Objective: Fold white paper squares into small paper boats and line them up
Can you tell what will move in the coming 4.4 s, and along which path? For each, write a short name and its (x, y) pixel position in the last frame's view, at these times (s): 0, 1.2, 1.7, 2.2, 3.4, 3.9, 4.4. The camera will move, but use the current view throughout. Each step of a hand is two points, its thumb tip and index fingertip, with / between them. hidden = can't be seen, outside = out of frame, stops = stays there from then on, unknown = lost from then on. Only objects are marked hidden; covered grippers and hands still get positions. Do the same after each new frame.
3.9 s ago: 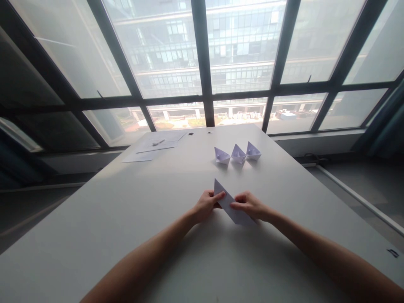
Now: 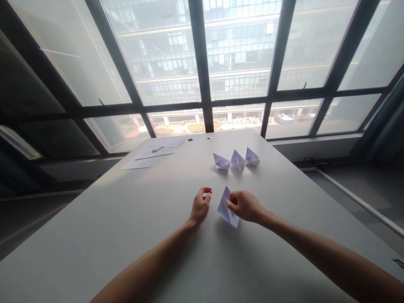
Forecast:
white paper boat: (227, 209) (269, 156) stops
left hand: (211, 193)/(213, 190) (213, 199)/(215, 195) (213, 199)/(216, 195) (219, 201)/(222, 188) (226, 209)/(227, 196) (218, 203)/(223, 198) (212, 191)/(213, 188)
right hand: (230, 202)/(235, 207) (269, 155)/(271, 155) (268, 150)/(271, 154) (257, 173)/(254, 173) (234, 210)/(231, 195) (236, 171)/(234, 167) (230, 177)/(229, 179)

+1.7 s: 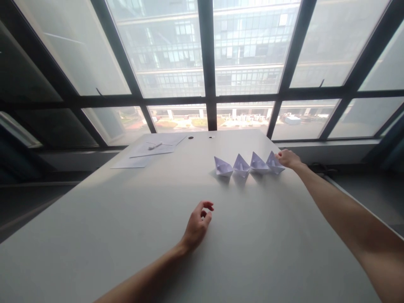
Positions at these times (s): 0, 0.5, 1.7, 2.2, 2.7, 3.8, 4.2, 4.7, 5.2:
white origami boat paper: (223, 167) (223, 167) (223, 167) (223, 167) (222, 174) (221, 234) (224, 225) (229, 232) (228, 237)
left hand: (211, 212)/(214, 208) (217, 214)/(221, 199) (224, 225)/(227, 208) (216, 217)/(222, 210) (209, 203)/(211, 199) (219, 212)/(221, 213) (202, 200)/(202, 202) (218, 211)/(220, 202) (220, 213)/(221, 219)
right hand: (275, 156)/(278, 161) (263, 186)/(259, 184) (234, 226)/(232, 207) (238, 180)/(236, 173) (231, 185)/(230, 188) (227, 211)/(225, 216) (238, 197)/(235, 202) (234, 201)/(234, 209) (226, 209)/(230, 212)

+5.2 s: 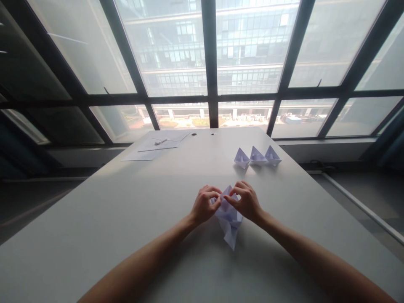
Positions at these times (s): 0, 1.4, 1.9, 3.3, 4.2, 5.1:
white origami boat paper: (229, 216) (235, 186) (227, 188) (215, 210) (199, 216) (172, 201)
left hand: (221, 198)/(223, 203) (209, 188)/(211, 187) (214, 191)/(210, 180) (211, 227)/(216, 203) (204, 208)/(208, 192) (177, 193)/(183, 183)
right hand: (227, 194)/(231, 197) (262, 168)/(261, 173) (241, 187)/(250, 173) (217, 242)/(213, 208) (211, 211)/(206, 200) (194, 215)/(189, 200)

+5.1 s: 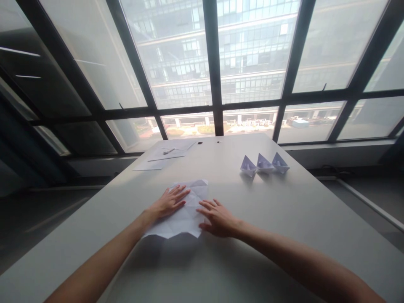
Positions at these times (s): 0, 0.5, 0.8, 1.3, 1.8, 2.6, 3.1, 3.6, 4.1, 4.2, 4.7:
white origami boat paper: (182, 210) (177, 215) (177, 213) (177, 213) (177, 213) (177, 213) (177, 213) (177, 213) (177, 213) (177, 213) (188, 200)
white origami boat paper: (248, 167) (247, 166) (232, 175) (232, 201) (238, 205) (232, 196) (232, 187) (239, 183) (239, 184) (238, 183) (237, 203)
left hand: (186, 202)/(191, 192) (199, 185)/(202, 183) (221, 177)/(220, 171) (226, 194)/(230, 186) (229, 201)/(233, 187) (224, 188)/(227, 191) (220, 185)/(222, 183) (229, 197)/(215, 177) (219, 186)/(213, 177) (214, 182)/(214, 180) (204, 193)/(203, 184)
right hand: (203, 224)/(198, 209) (253, 175)/(250, 171) (239, 187)/(236, 188) (236, 188)/(233, 194) (237, 191)/(235, 192) (247, 182)/(242, 182) (245, 187)/(242, 190) (255, 182)/(252, 187) (261, 179)/(260, 184) (262, 178)/(261, 184) (249, 186)/(250, 190)

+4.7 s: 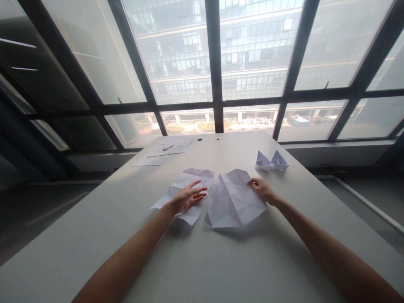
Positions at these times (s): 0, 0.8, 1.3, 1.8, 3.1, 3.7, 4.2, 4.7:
white origami boat paper: (187, 197) (181, 199) (184, 212) (187, 225) (192, 230) (192, 217) hidden hidden
white origami boat paper: (235, 199) (230, 206) (188, 194) (177, 202) (190, 205) stops
left hand: (203, 190)/(202, 181) (205, 199)/(202, 183) (164, 210)/(153, 198) (160, 215)/(148, 203) (183, 192)/(184, 193) (185, 196)/(184, 191) (181, 200)/(183, 194) (177, 201)/(180, 190)
right hand: (248, 183)/(248, 188) (235, 183)/(236, 186) (202, 165)/(201, 164) (186, 186)/(190, 183) (200, 202)/(197, 195) (213, 183)/(208, 182) (199, 237)/(196, 205) (205, 214)/(201, 196)

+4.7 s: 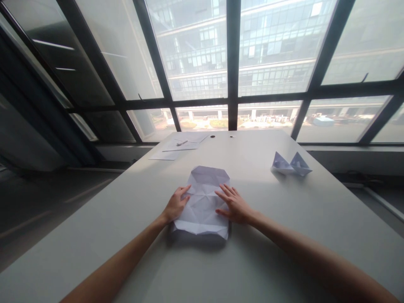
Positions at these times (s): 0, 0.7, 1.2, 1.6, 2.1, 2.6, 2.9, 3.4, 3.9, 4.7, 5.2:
white origami boat paper: (203, 202) (190, 226) stops
white origami boat paper: (282, 164) (282, 164) (280, 162) (265, 170) (236, 198) (235, 209) (234, 206) (242, 200) (236, 204) (246, 196) (228, 187)
left hand: (190, 196)/(193, 185) (217, 188)/(215, 191) (221, 187)/(220, 192) (223, 183)/(224, 189) (231, 190)/(229, 194) (236, 195)/(236, 192) (231, 190)/(230, 191) (231, 187)/(228, 176) (231, 192)/(229, 175) (226, 183)/(222, 171) (221, 179)/(213, 167)
right hand: (218, 213)/(214, 194) (204, 235)/(205, 213) (267, 172)/(265, 167) (266, 179)/(265, 180) (240, 203)/(238, 195) (243, 196)/(236, 198) (243, 195)/(241, 203) (251, 185)/(248, 193) (246, 188)/(248, 196) (272, 174)/(272, 180) (256, 194)/(255, 193)

